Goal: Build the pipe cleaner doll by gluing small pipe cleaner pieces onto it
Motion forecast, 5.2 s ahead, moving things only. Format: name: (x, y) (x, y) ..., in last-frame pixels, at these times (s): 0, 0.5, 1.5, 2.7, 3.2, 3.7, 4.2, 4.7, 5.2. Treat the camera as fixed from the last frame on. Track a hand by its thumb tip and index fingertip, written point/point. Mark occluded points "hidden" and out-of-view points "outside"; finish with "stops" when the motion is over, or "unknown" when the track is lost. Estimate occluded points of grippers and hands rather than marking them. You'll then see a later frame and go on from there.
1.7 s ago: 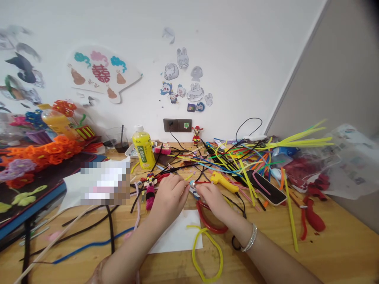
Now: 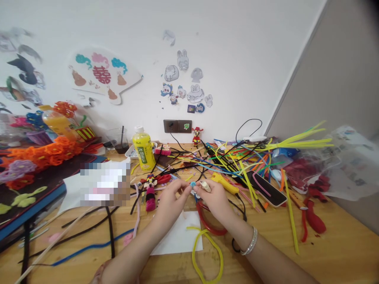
small light blue pipe cleaner piece: (193, 185) (192, 186) (193, 187) (175, 182) (190, 194) (199, 183) (195, 185) stops
dark blue U-shaped pipe cleaner piece: hidden hidden hidden hidden (189, 217) (189, 217) (190, 190) (191, 188) (192, 187)
cream lighter: (205, 186) (206, 189) (202, 190) (189, 196) (194, 197) (199, 199) stops
left hand: (192, 187)/(193, 192) (192, 184)/(192, 194) (191, 186)/(191, 192) (175, 181)/(174, 181) (188, 192)/(190, 188) (185, 218)/(192, 219) (192, 189)/(189, 194) (196, 190)/(192, 189) (195, 193)/(194, 185)
right hand: (194, 187)/(195, 191) (195, 187)/(194, 190) (193, 193)/(192, 190) (192, 198)/(187, 193) (189, 197)/(187, 193) (198, 182)/(201, 183) (195, 184)/(196, 185) stops

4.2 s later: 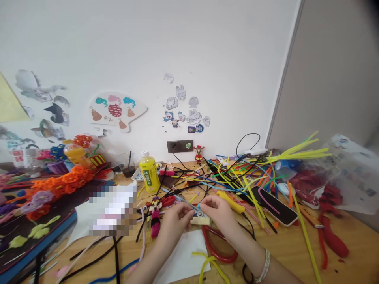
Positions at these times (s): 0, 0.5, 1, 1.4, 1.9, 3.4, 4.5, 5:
dark blue U-shaped pipe cleaner piece: (195, 211) (195, 209) (196, 208) (196, 208) (195, 207) (195, 207) (186, 202) (184, 203)
yellow hot glue gun: (229, 202) (229, 202) (229, 202) (229, 202) (229, 202) (229, 202) (220, 198) (224, 193)
left hand: (197, 211)/(194, 216) (200, 211)/(197, 210) (199, 214)/(199, 206) (196, 212)/(199, 208) (200, 211)/(198, 206) (199, 212)/(198, 205) (191, 203)/(188, 204) (191, 202)/(186, 201)
right hand: (199, 205)/(201, 206) (199, 205)/(201, 207) (198, 206)/(201, 208) (198, 206)/(201, 209) (198, 205)/(199, 210) (200, 205)/(200, 209) (224, 200)/(222, 197) (228, 196)/(229, 191)

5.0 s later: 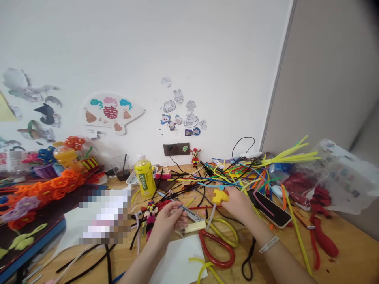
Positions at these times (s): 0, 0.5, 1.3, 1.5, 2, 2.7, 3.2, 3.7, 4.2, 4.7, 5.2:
dark blue U-shaped pipe cleaner piece: (181, 207) (184, 209) (186, 205) (195, 212) (197, 214) (184, 203) stops
yellow hot glue gun: (220, 196) (232, 186) (223, 190) (211, 199) (212, 199) (215, 201) stops
left hand: (188, 206)/(183, 205) (188, 206)/(186, 211) (188, 205)/(185, 205) (196, 211)/(192, 211) (196, 220)/(198, 215) (181, 206)/(183, 202) stops
right hand: (225, 199)/(225, 195) (227, 184)/(224, 192) (209, 197)/(210, 199) (196, 209)/(199, 206) (197, 206)/(200, 205) (209, 203)/(212, 213) (207, 206)/(209, 210) stops

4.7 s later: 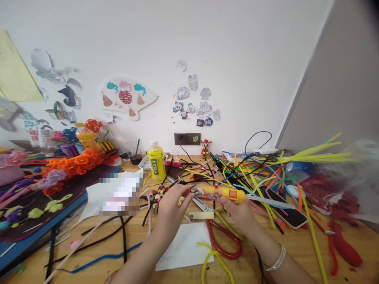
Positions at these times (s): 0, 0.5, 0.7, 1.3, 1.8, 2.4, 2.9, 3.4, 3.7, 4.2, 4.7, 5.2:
dark blue U-shaped pipe cleaner piece: (194, 189) (194, 190) (195, 189) (195, 189) (194, 189) (195, 190) (195, 192) (196, 194) (196, 193) (196, 193) (195, 192) (186, 184)
left hand: (192, 192)/(192, 188) (192, 192)/(193, 189) (192, 192)/(193, 189) (192, 192)/(192, 188) (191, 192)/(193, 189) (191, 193)/(193, 189) (189, 195)/(192, 188) (190, 198)/(195, 189) (189, 199)/(195, 188) (190, 199)/(195, 188) (188, 196)/(193, 187) (184, 187)/(185, 183)
right hand: (218, 196)/(216, 198) (218, 195)/(217, 200) (218, 195)/(217, 199) (220, 193)/(219, 199) (221, 195)/(220, 199) (221, 193)/(222, 201) (224, 193)/(226, 201) (220, 196)/(219, 198) (220, 196)/(219, 197) (221, 196)/(218, 194) (220, 194)/(219, 194) (229, 200)/(226, 195)

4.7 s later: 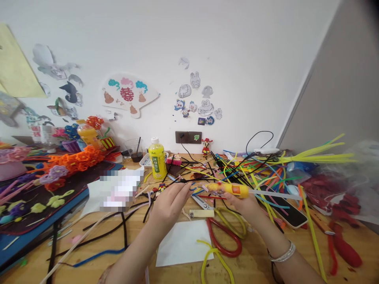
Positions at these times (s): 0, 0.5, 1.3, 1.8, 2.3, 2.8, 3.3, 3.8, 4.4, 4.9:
small light blue pipe cleaner piece: hidden hidden hidden hidden (237, 193) (234, 178) (214, 193) (211, 199) (209, 199) (208, 199)
dark blue U-shaped pipe cleaner piece: (196, 190) (187, 181) (175, 174) (177, 172) (179, 174) (192, 184) (204, 195) (205, 199) stops
yellow hot glue gun: (229, 189) (224, 197) (238, 179) (220, 201) (220, 211) stops
left hand: (189, 194)/(194, 185) (185, 185)/(186, 181) (172, 175)/(171, 171) (175, 177)/(174, 173) (179, 179)/(177, 175) (191, 188)/(190, 185) (202, 200)/(204, 196) (203, 204)/(205, 198) stops
right hand: (221, 192)/(220, 192) (229, 198)/(227, 194) (240, 185)/(239, 175) (224, 203)/(217, 194) (238, 196)/(234, 194) (235, 178)/(231, 178) (215, 194)/(215, 191) (213, 198)/(214, 197) (211, 195)/(214, 199) (210, 194)/(213, 201)

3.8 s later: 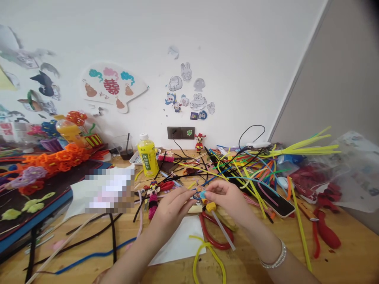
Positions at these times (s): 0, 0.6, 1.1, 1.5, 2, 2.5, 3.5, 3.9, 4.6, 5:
right hand: (204, 194)/(206, 192) (202, 191)/(205, 195) (201, 191)/(205, 197) (201, 193)/(203, 198) (200, 193)/(201, 198) stops

